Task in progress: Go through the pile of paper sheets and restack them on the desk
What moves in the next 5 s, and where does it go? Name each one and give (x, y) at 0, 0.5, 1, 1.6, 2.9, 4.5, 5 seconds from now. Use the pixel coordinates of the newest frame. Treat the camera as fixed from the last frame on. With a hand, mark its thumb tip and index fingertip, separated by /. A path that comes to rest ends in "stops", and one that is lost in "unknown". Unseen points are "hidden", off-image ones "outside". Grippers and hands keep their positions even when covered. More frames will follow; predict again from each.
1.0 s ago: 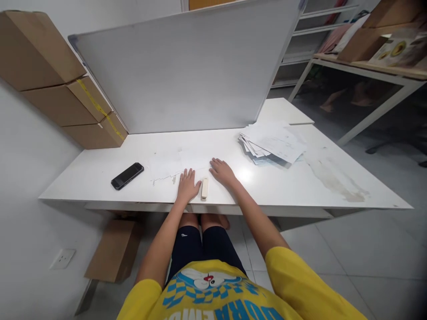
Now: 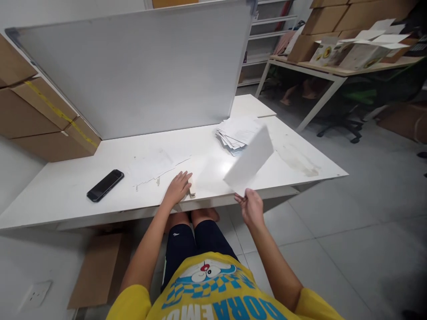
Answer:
white paper sheet: (249, 160) (214, 188) (222, 202) (222, 202) (224, 202) hidden (238, 140)
left hand: (190, 184)/(191, 174) (190, 183)/(191, 174) (188, 183)/(190, 174) (189, 183)/(190, 173) (107, 198)/(100, 191) (207, 201)/(200, 182) (206, 200)/(198, 183)
right hand: (246, 188)/(245, 192) (219, 202)/(216, 204) (214, 221)/(214, 219) (208, 219)/(208, 217) (215, 216)/(215, 214) unknown

